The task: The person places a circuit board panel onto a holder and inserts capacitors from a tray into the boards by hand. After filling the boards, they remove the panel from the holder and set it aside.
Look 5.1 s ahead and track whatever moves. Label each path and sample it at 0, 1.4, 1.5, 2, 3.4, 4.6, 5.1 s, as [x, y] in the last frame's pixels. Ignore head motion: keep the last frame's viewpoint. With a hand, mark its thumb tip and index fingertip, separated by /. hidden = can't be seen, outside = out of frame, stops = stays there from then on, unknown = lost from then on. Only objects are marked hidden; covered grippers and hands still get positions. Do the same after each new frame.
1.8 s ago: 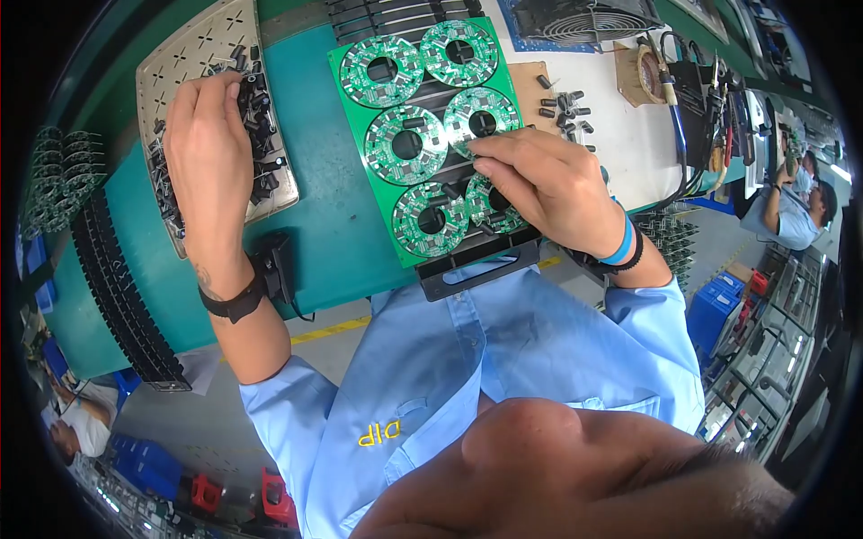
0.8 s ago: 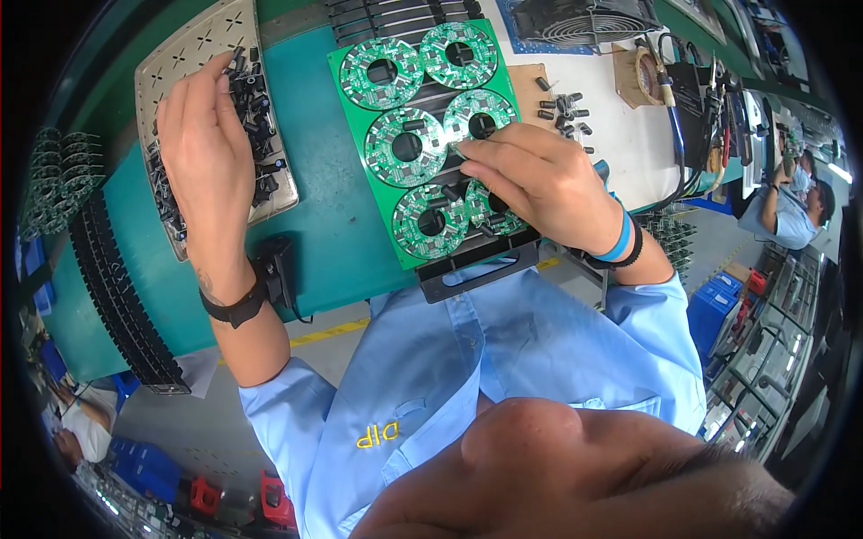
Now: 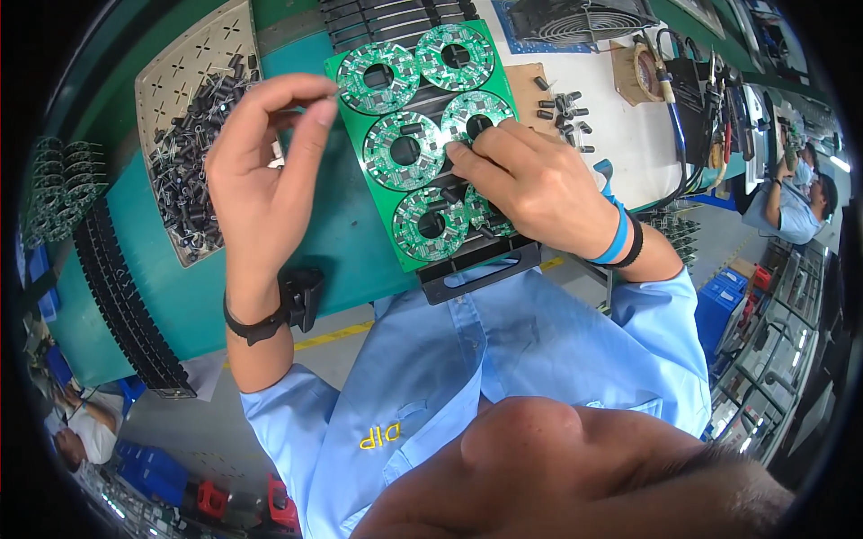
small black capacitor: [333, 94] [412, 125] [413, 122] [415, 125] [427, 127] [421, 120] [421, 120]
small black capacitor: hidden hidden [539, 117] [542, 114] [511, 112] [448, 70] [445, 69]
left hand: [320, 108]/[324, 82] [390, 125]/[405, 109] [391, 127]/[404, 111] [391, 129]/[405, 114] [410, 132]/[417, 119] [221, 89]/[211, 82] [219, 87]/[214, 79]
right hand: [484, 178]/[458, 150] [542, 157]/[532, 144] [547, 152]/[541, 138] [547, 152]/[547, 138] [517, 122]/[514, 102] [464, 73]/[456, 62] [462, 75]/[453, 64]

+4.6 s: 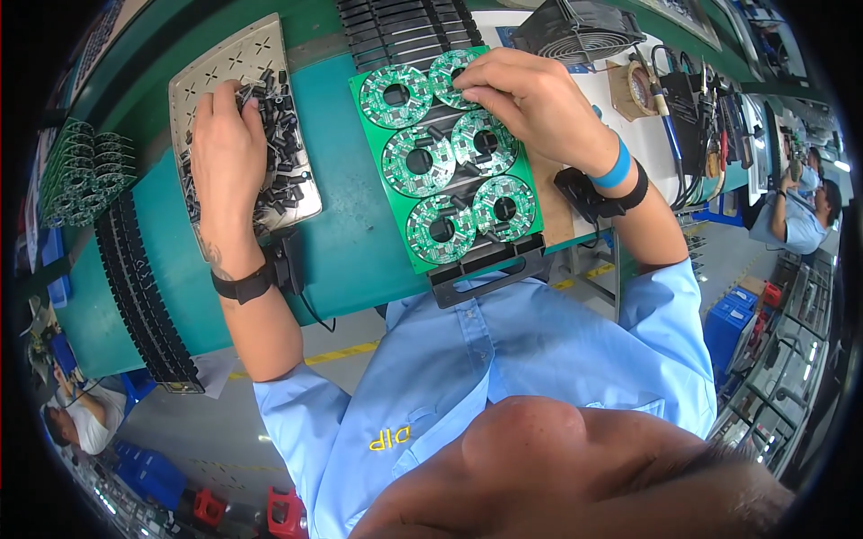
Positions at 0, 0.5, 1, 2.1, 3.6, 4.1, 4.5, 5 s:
small black capacitor: hidden hidden [229, 87] [360, 112] [391, 80] [389, 79] [395, 82] [396, 84]
left hand: [252, 99]/[243, 92] [250, 96]/[245, 89] [235, 91]/[240, 81] [345, 113]/[354, 97] [380, 84]/[386, 71] [376, 87]/[385, 73] [378, 91]/[390, 75] [379, 94]/[393, 77]
right hand: [473, 94]/[465, 83] [471, 95]/[463, 85] [467, 97]/[460, 87] [567, 126]/[561, 102] [493, 95]/[480, 73] [493, 106]/[481, 84] stops

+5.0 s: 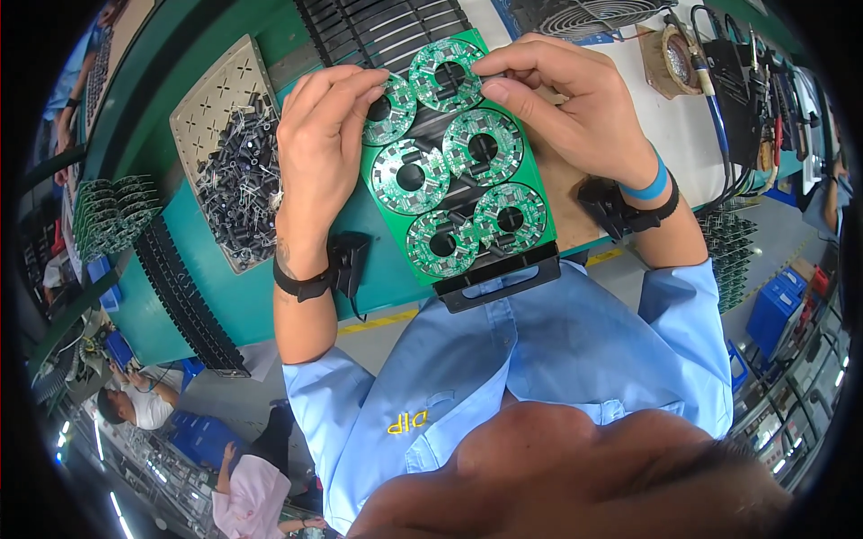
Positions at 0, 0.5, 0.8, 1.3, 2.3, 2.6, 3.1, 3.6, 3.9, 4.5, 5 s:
small black capacitor: [387, 82] [396, 73] [402, 70] [397, 68] [396, 72] [396, 72] hidden hidden hidden hidden hidden
small black capacitor: [480, 78] [485, 73] [471, 68] [458, 87] [449, 89] [442, 91] [438, 98] hidden hidden hidden [436, 99]
small black capacitor: hidden hidden hidden hidden hidden hidden [245, 102] [230, 116] [249, 96] [223, 146] [222, 131]
left hand: [371, 96]/[381, 76] [377, 96]/[388, 74] [379, 84]/[392, 69] [387, 74]/[387, 51] [248, 108]/[245, 103] [241, 105]/[237, 104] [237, 101]/[231, 100] [247, 97]/[235, 95] [266, 90]/[261, 82] [225, 141]/[222, 126] [225, 134]/[218, 122]
right hand: [493, 94]/[478, 70] [492, 90]/[475, 62] [486, 77]/[473, 56] [472, 94]/[455, 74] [465, 92]/[453, 75] [459, 96]/[451, 77] [459, 98]/[449, 82] [470, 91]/[454, 66] [559, 80]/[551, 47] [566, 78]/[563, 54] [554, 68]/[547, 45]

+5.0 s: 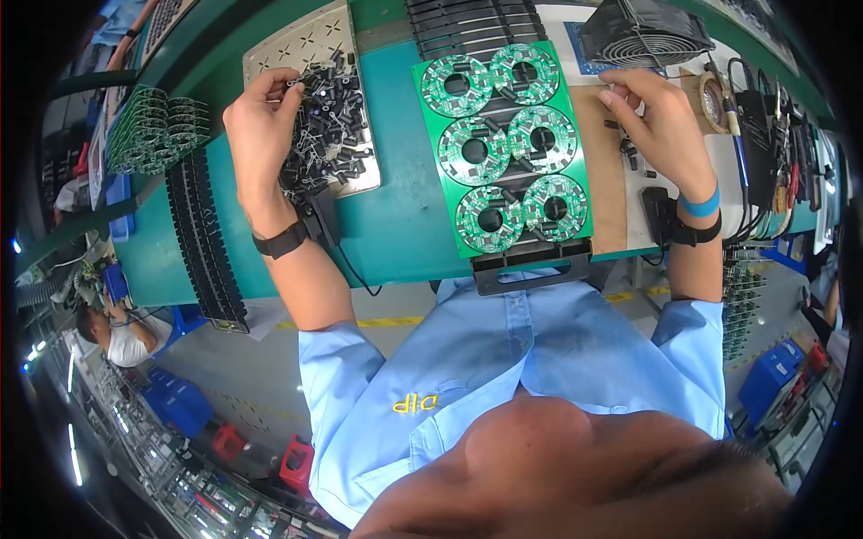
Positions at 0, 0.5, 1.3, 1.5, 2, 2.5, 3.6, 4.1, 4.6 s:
small black capacitor: [293, 84] [286, 93] [294, 84] [285, 91] [280, 88] [280, 90] [285, 96] [299, 69] [447, 51]
left hand: [296, 86]/[292, 74] [293, 91]/[288, 84] [289, 88]/[287, 74] [285, 93]/[283, 78] [279, 93]/[277, 79] [276, 93]/[272, 83] [284, 96]/[279, 86] [298, 74]/[295, 62] [436, 56]/[443, 44]

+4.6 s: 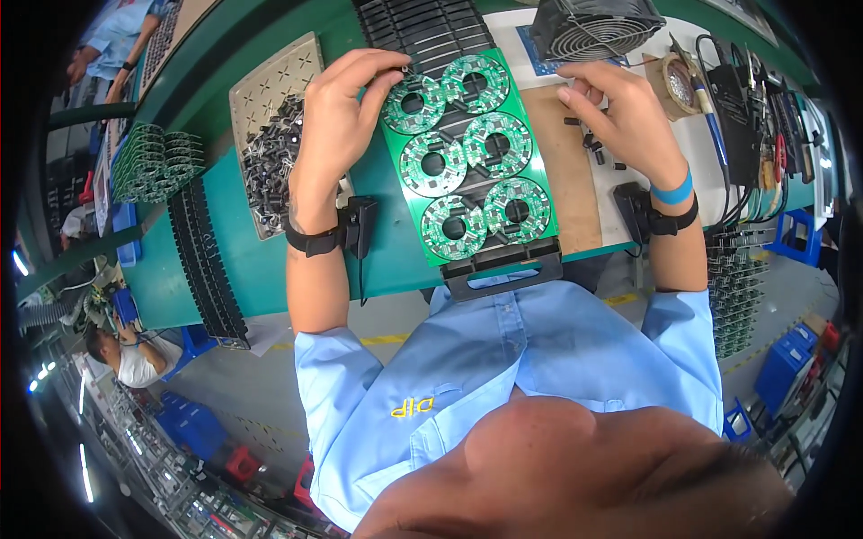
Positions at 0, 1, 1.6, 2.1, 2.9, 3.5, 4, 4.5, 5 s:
small black capacitor: [405, 69] [419, 80] [425, 82] [424, 82] hidden hidden hidden hidden hidden
left hand: [395, 74]/[401, 62] [404, 82]/[413, 72] [407, 86]/[418, 74] [408, 86]/[418, 74] [397, 82]/[402, 70] [399, 80]/[398, 73] [421, 79]/[423, 59] [426, 187]/[403, 126] [428, 219]/[387, 171]
right hand: [566, 95]/[561, 70] [565, 97]/[561, 71] [564, 96]/[562, 69] [565, 95]/[561, 69] [535, 92]/[542, 77] [535, 93]/[539, 76] [592, 84]/[606, 30] [547, 208]/[546, 176] [553, 208]/[549, 159]

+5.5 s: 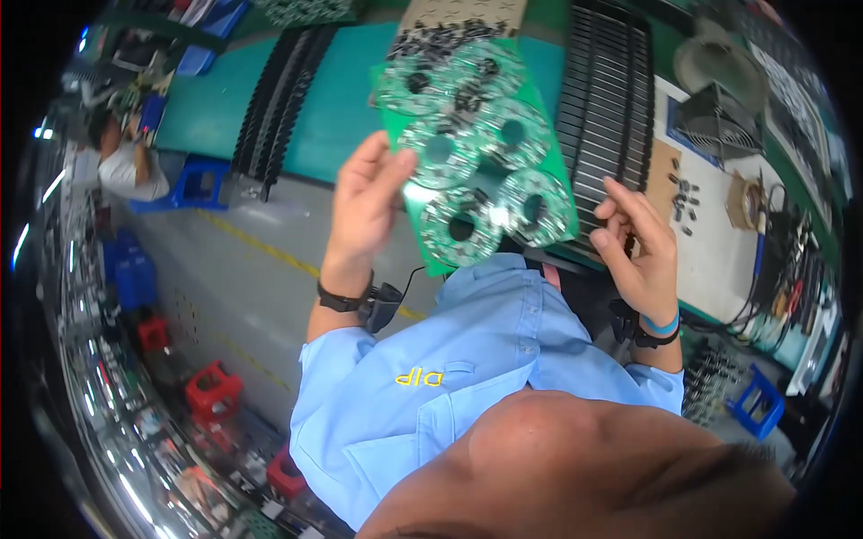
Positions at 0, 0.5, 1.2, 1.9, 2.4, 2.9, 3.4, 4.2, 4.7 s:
green six-ring circuit board panel: [475, 144] [216, 168] [224, 178] [216, 167] [221, 170] [223, 153] [212, 90] stops
left hand: [403, 152]/[413, 133] [178, 195]/[186, 190] [182, 182]/[194, 183] [163, 178]/[180, 187] [244, 186]/[233, 180] [249, 172]/[237, 167] [275, 47]/[261, 39] outside outside
right hand: [601, 236]/[605, 183] [671, 195]/[679, 148] [687, 154]/[688, 124] [682, 157]/[681, 130] [674, 158]/[675, 132] [678, 158]/[676, 135] [695, 160]/[696, 141] [686, 156]/[686, 138] [683, 154]/[682, 136]

